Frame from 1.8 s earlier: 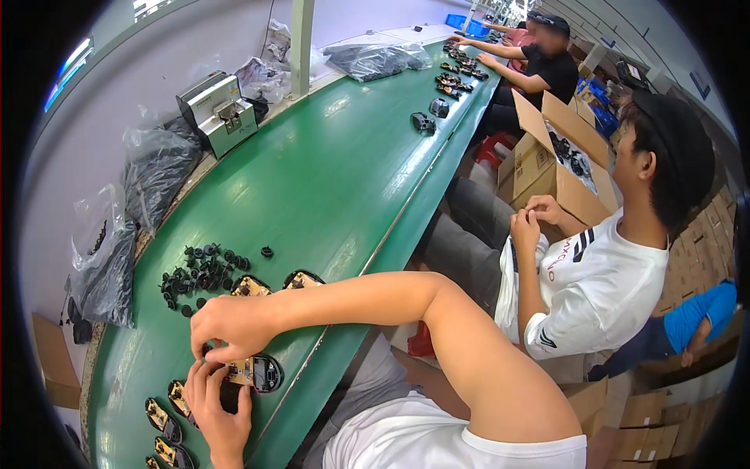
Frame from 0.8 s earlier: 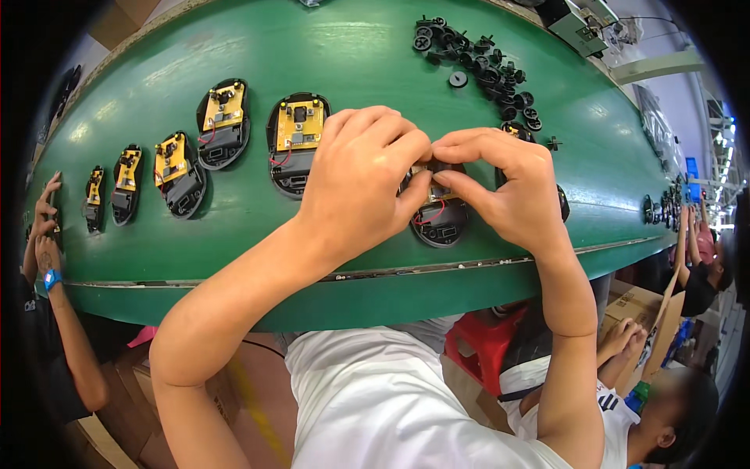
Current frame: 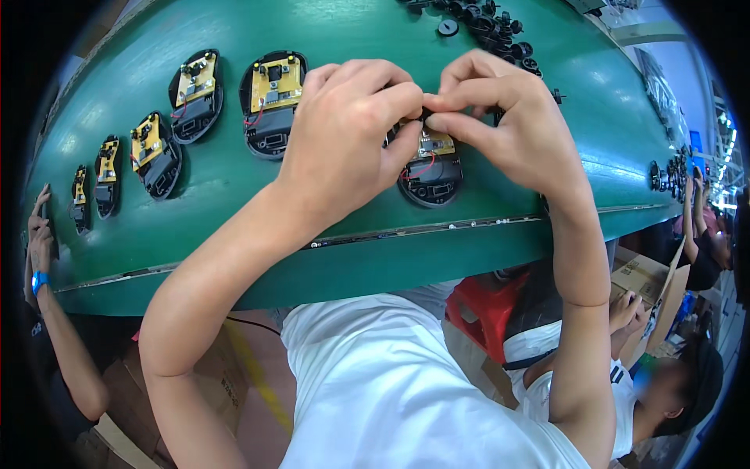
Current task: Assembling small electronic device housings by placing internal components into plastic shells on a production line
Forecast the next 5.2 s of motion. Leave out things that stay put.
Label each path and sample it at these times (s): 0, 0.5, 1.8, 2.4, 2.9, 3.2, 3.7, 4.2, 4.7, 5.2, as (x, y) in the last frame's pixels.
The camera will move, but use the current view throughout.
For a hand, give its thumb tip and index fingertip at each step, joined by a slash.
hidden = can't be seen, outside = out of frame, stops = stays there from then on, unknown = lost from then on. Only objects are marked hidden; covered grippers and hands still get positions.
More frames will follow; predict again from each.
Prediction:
black scroll wheel: (425, 116) (426, 116) (426, 128) (433, 126) (492, 95) (501, 101) (517, 110) (532, 120) stops
black scroll wheel: (558, 96) (558, 96) (558, 96) (558, 96) (558, 96) (558, 96) (558, 96) (558, 96) (580, 110) (570, 117)
left hand: (407, 124)/(401, 118) (408, 127)/(400, 118) (399, 131)/(406, 119) (406, 133)/(420, 113) (428, 137)/(433, 121) (438, 145)/(450, 103) (432, 163)/(442, 118) (403, 154)/(428, 128) (418, 128)/(424, 105) (443, 142)/(447, 121)
right hand: (440, 118)/(432, 103) (441, 126)/(431, 102) (444, 141)/(440, 122) (473, 141)/(476, 105) (485, 110)/(488, 78) (336, 20)/(348, 25) outside (605, 118)/(604, 107) (576, 120)/(579, 105) (564, 131)/(570, 104)

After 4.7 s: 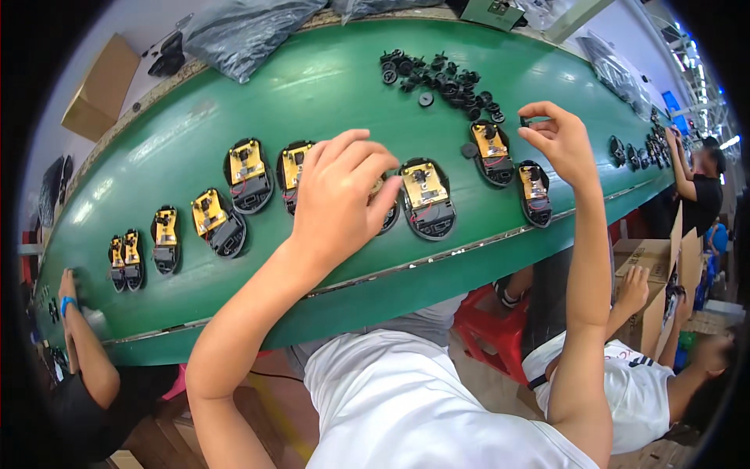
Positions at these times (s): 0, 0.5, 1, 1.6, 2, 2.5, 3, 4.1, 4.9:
black scroll wheel: (469, 150) (469, 150) hidden hidden hidden hidden hidden (436, 148) (361, 166)
black scroll wheel: (524, 121) (501, 135) (425, 172) (425, 173) (424, 176) (426, 173) (426, 171) (433, 168) (433, 168)
left hand: (389, 182)/(388, 165) (412, 187)/(410, 171) (410, 185)/(410, 172) (410, 182)/(408, 175) (410, 184)/(406, 173) (413, 183)/(406, 172) (412, 181)/(406, 171) (356, 199)/(366, 174) (355, 177)/(345, 171)
right hand: (522, 132)/(522, 117) (500, 149)/(499, 125) (434, 184)/(433, 162) (437, 182)/(434, 167) (437, 179)/(436, 167) (435, 184)/(434, 169) (435, 176)/(433, 168) (439, 160)/(438, 133) (381, 173)/(368, 156)

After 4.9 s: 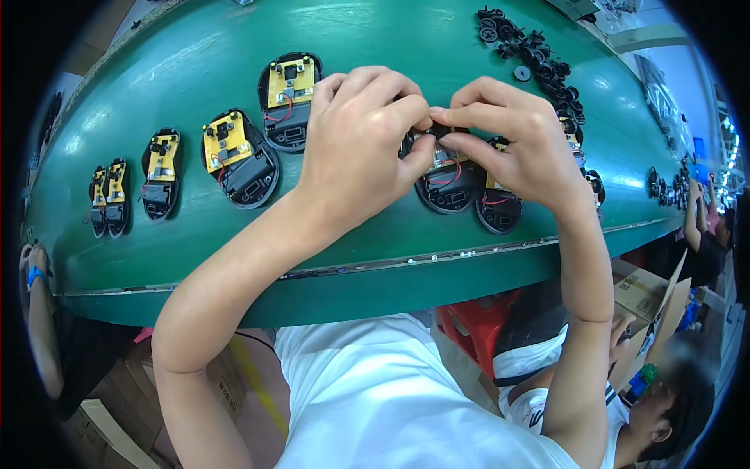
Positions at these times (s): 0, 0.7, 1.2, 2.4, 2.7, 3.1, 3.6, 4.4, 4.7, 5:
black scroll wheel: (436, 128) (436, 125) (496, 130) stops
black scroll wheel: (521, 73) (521, 73) (523, 74) (396, 85) (405, 85) (415, 84) (419, 78) (452, 89) stops
black scroll wheel: hidden hidden hidden hidden hidden hidden hidden (509, 67) (338, 61) (334, 60)
black mouse shell with yellow circuit board: (291, 101) (291, 101) (291, 101) hidden hidden hidden hidden (351, 99) (349, 102) (348, 105)
left hand: (417, 136)/(411, 127) (423, 137)/(424, 120) (336, 86)/(347, 62) (385, 94)/(374, 81) (395, 96)/(388, 89) (401, 93)/(396, 85) (403, 88)/(408, 71) (345, 72)/(350, 41) (337, 84)/(328, 56) (340, 80)/(330, 63)
right hand: (452, 142)/(444, 118) (455, 134)/(453, 116) (519, 84)/(521, 67) (408, 89)/(411, 74) (414, 94)/(412, 73) (423, 94)/(418, 81) (437, 82)/(430, 55) (500, 83)/(496, 54) (367, 69)/(360, 44) (363, 68)/(357, 44)

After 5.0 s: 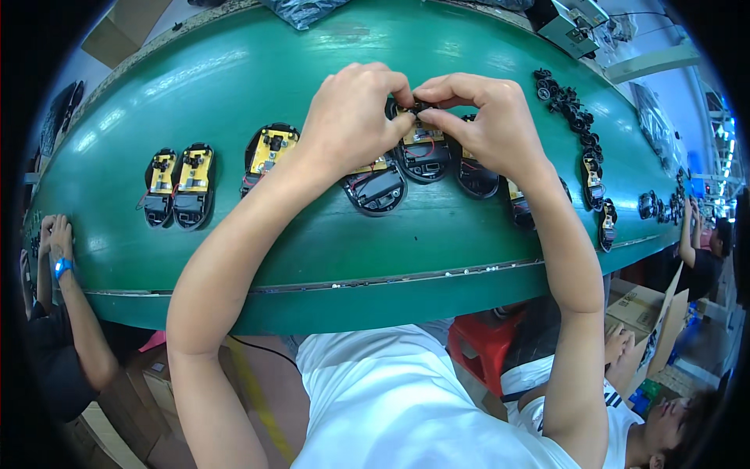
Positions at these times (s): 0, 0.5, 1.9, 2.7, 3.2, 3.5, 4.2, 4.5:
black scroll wheel: (417, 108) (424, 111) (478, 120) stops
pile of black scroll wheels: (570, 106) (570, 106) (570, 106) (566, 105) (556, 88) (557, 88) (501, 71) (436, 68)
black mouse shell with yellow circuit board: (423, 143) (430, 148) (487, 147) stops
left hand: (404, 120)/(396, 104) (410, 118)/(406, 105) (393, 122)/(406, 99) (395, 228)/(442, 175) (378, 251)/(421, 206) (376, 261)/(411, 216) (391, 261)/(423, 227) (380, 263)/(410, 233)
right hand: (428, 114)/(423, 94) (437, 114)/(434, 97) (629, 186)/(630, 178) (580, 97)/(590, 105) (554, 84)/(583, 74) (549, 73)/(572, 66) (473, 46)/(461, 35) (455, 65)/(441, 22)

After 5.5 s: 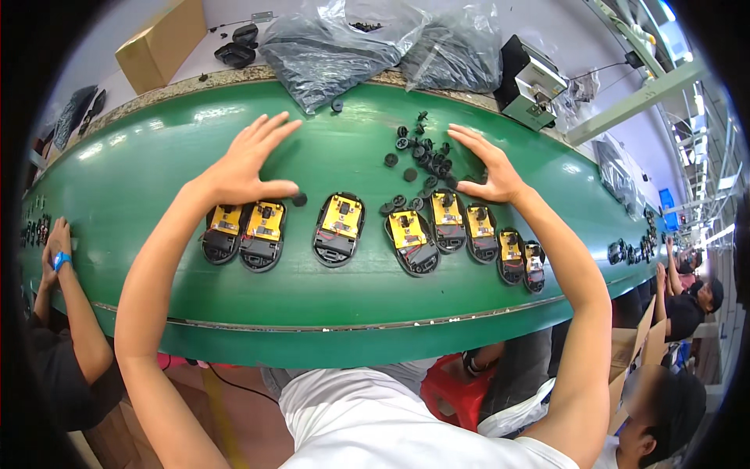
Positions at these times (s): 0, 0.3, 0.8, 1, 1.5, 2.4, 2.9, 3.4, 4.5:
pile of black scroll wheels: (427, 155) (423, 151) (395, 136) (368, 129) (310, 140) (278, 124) stops
black mouse shell with yellow circuit board: (411, 242) (411, 242) (411, 242) (411, 242) (411, 242) (411, 242) (411, 242) (411, 242) (463, 248)
left hand: (288, 188)/(293, 119) (329, 212)/(342, 127) (323, 242)/(327, 220) (321, 213)/(330, 199) (300, 188)/(287, 112) (267, 136)/(265, 93) (348, 231)/(362, 217) (443, 203)/(457, 190) (423, 211)/(432, 202)
right hand: (458, 187)/(452, 132) (424, 177)/(415, 113) (385, 154)/(373, 99) (356, 148)/(343, 102) (298, 156)/(296, 123) (448, 180)/(453, 156) (420, 183)/(417, 167) (501, 215)/(499, 201) (494, 268)/(496, 257)

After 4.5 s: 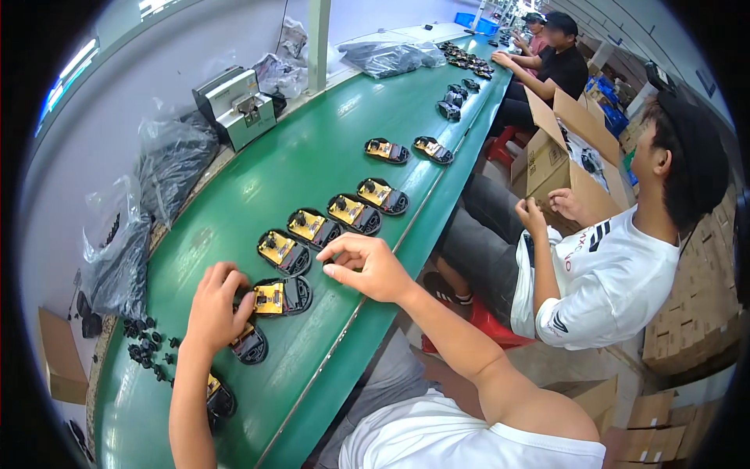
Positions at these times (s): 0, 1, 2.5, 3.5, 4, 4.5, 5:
black mouse shell with yellow circuit board: (280, 297) (287, 291) (285, 326) (287, 327) (282, 330) stops
black mouse shell with yellow circuit board: (245, 340) (217, 332) (223, 306) stops
left hand: (247, 297)/(244, 286) (210, 310)/(205, 297) (288, 325)/(273, 298) (317, 377)/(313, 355) (292, 371)/(288, 351) (290, 379)/(288, 348) (287, 380)/(288, 349)
right hand: (328, 271)/(322, 260) (321, 279)/(315, 267) (328, 342)/(314, 330) (299, 320)/(269, 310) (293, 323)/(269, 300) (299, 320)/(272, 302) (293, 319)/(262, 306)

